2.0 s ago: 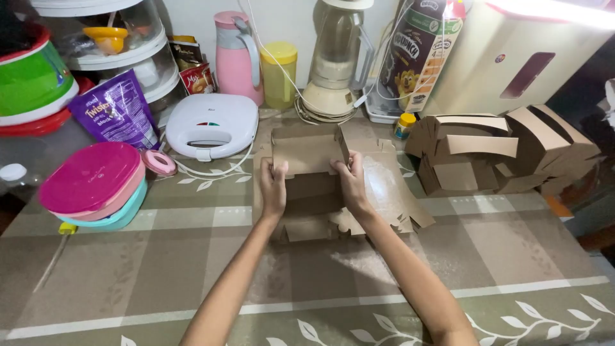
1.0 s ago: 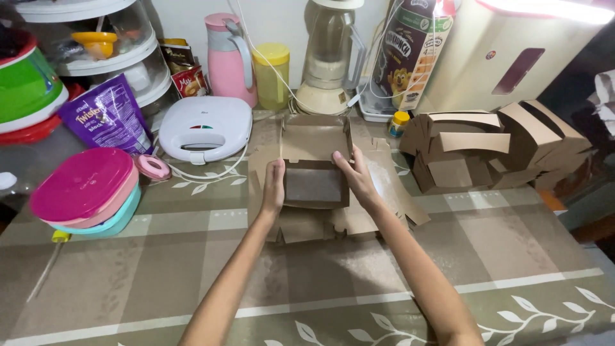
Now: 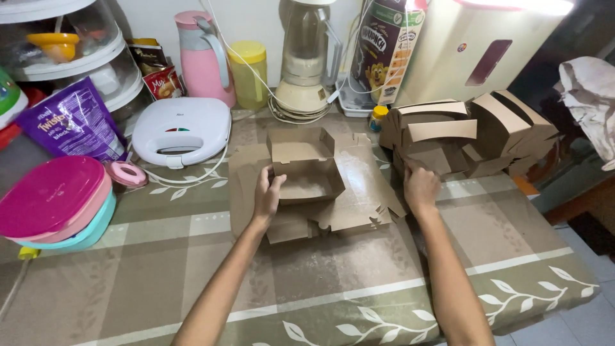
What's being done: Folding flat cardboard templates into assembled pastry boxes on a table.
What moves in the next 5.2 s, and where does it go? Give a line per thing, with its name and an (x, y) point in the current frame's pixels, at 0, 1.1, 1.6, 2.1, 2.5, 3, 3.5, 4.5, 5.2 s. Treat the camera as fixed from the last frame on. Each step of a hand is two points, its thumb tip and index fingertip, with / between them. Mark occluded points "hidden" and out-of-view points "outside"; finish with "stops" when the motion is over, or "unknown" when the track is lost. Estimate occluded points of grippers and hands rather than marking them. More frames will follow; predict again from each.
single folded brown cardboard box: (304, 168) (302, 167) (304, 167) (303, 168) (262, 162) (257, 163) (257, 163) (257, 163) (265, 164)
stack of nested brown cardboard boxes: (430, 138) (429, 139) (434, 135) (424, 135) (380, 123) (378, 135) (377, 137) (379, 137) (380, 95)
left hand: (285, 174)/(277, 165) (286, 175)/(271, 164) (287, 177)/(270, 165) (278, 178)/(266, 167) (249, 177)/(223, 163) (336, 195)/(340, 164) (340, 210)/(353, 179) (341, 211)/(353, 179) (302, 193)/(297, 183)
right hand: (410, 171)/(410, 170) (416, 177)/(415, 175) (413, 173)/(415, 175) (403, 167)/(407, 173) (369, 157)/(370, 158) (352, 145)/(354, 139) (355, 142)/(357, 137) (357, 140)/(356, 136) (374, 137)/(375, 133)

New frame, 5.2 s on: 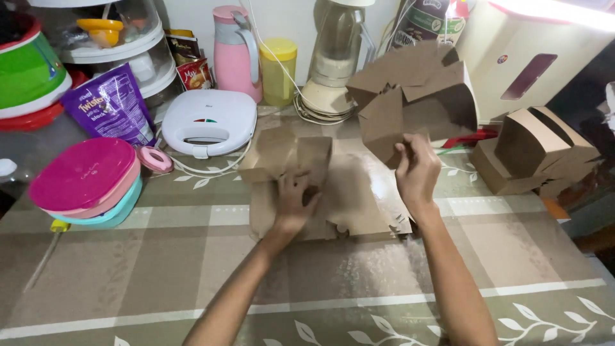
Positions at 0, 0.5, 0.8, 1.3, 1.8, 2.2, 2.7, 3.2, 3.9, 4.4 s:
single folded brown cardboard box: (286, 161) (305, 182) (309, 194) (327, 196) (328, 196) (327, 192) (329, 203) (334, 203) hidden hidden
stack of nested brown cardboard boxes: (413, 101) (340, 119) (331, 127) (331, 135) (332, 135) (345, 114) (342, 142) (345, 143) (339, 157) (342, 161)
left hand: (320, 193)/(316, 183) (318, 212)/(312, 209) (324, 204)/(312, 200) (306, 189)/(294, 171) (297, 182)/(289, 166) (305, 185)/(294, 159) (316, 202)/(299, 157) (302, 160)/(294, 152) (294, 157)/(300, 163) (309, 180)/(299, 168)
right hand: (401, 143)/(402, 139) (338, 179)/(334, 178) (319, 192)/(324, 186) (398, 138)/(389, 145) (367, 158)/(359, 149) (367, 150)/(366, 140) (373, 176)/(370, 150) (366, 165)/(370, 138) (364, 178)/(369, 150) (369, 177)/(374, 172)

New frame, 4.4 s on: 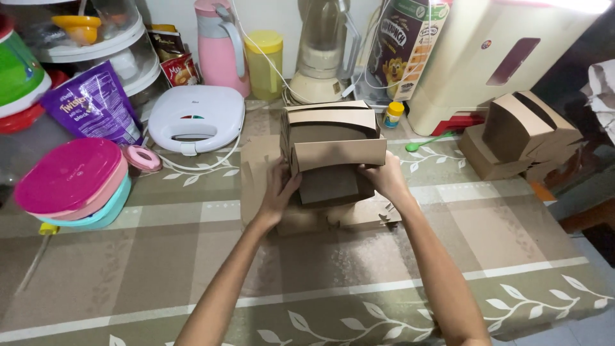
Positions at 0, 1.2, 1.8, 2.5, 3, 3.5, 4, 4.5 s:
stack of nested brown cardboard boxes: (333, 152) (339, 153) (344, 153) (345, 157) (347, 157) (348, 157) (345, 155) (319, 134)
left hand: (300, 172)/(290, 161) (307, 188)/(287, 160) (299, 173)/(283, 158) (280, 165)/(275, 154) (293, 149)/(286, 137) (294, 152)/(294, 149) (318, 186)/(293, 144) (290, 134)/(271, 128)
right hand: (361, 167)/(365, 162) (357, 165)/(370, 160) (364, 163)/(372, 153) (365, 160)/(370, 159) (369, 168)/(374, 166) (369, 164)/(376, 167) (372, 160)/(375, 163) (342, 149)/(350, 153)

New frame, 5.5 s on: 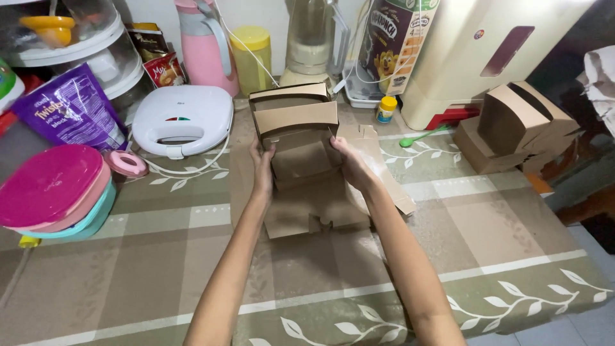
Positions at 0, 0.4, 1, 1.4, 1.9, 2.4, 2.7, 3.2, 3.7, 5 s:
stack of nested brown cardboard boxes: (296, 135) (295, 133) (289, 129) (261, 110) (261, 111) (276, 112) (355, 123) (457, 141) (456, 135) (583, 199)
left hand: (274, 142)/(258, 133) (272, 142)/(254, 133) (268, 140)/(250, 137) (250, 145)/(253, 138) (241, 138)/(257, 130) (256, 134)/(263, 132) (358, 131)/(319, 124) (445, 170)/(408, 147) (447, 185)/(418, 157) (524, 222)/(486, 190)
right hand: (330, 136)/(324, 140) (328, 128)/(329, 133) (332, 133)/(320, 133) (312, 139)/(324, 110) (305, 144)/(317, 112) (326, 136)/(333, 114) (391, 149)/(388, 137) (482, 158)/(467, 162) (469, 162)/(476, 160) (546, 234)/(566, 248)

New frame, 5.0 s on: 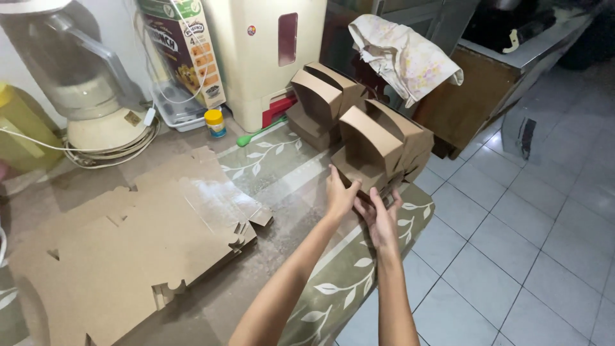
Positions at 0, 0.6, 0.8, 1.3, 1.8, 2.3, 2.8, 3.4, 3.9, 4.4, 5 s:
stack of nested brown cardboard boxes: (382, 149) (372, 131) (367, 132) stops
bunch of flat cardboard box templates: (139, 245) (139, 245) (139, 245) (139, 245) (171, 221) (183, 223) (177, 231) (169, 233) (155, 213) (131, 190) (162, 220)
left hand: (360, 181)/(328, 163) (354, 171)/(329, 157) (343, 187)/(329, 169) (228, 271)/(211, 230) (175, 303)/(124, 247) (124, 274)/(98, 252) (50, 269)/(62, 266) (72, 264)/(75, 265) (91, 259)/(54, 251) (48, 243)/(12, 228) (98, 255)/(70, 258)
right hand: (373, 187)/(394, 188) (361, 171)/(377, 177) (372, 173)/(393, 173) (273, 181)/(277, 169) (251, 179)/(260, 180) (238, 179)/(254, 185) (243, 181)/(258, 189) (229, 194)/(240, 191) (231, 183)/(247, 172) (221, 154)/(219, 148) (222, 176)/(235, 178)

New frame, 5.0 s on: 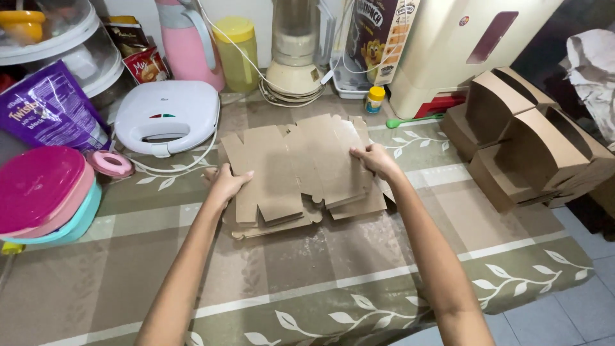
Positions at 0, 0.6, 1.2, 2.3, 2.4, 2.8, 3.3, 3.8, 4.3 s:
bunch of flat cardboard box templates: (298, 167) (298, 170) (298, 174) (307, 142) (309, 147) (306, 151) (309, 154) (309, 146) (265, 152)
left hand: (253, 173)/(232, 168) (262, 175)/(228, 164) (261, 181)/(232, 170) (249, 157)/(221, 135) (250, 158)/(218, 139) (255, 159)/(214, 139) (254, 159)/(232, 138) (265, 182)/(239, 152) (230, 182)/(202, 163)
right hand: (351, 150)/(359, 157) (352, 151)/(364, 158) (365, 147)/(363, 155) (368, 150)/(379, 123) (371, 154)/(381, 129) (363, 155)/(371, 132) (356, 165)/(362, 144) (360, 161)/(368, 144) (388, 150)/(390, 155)

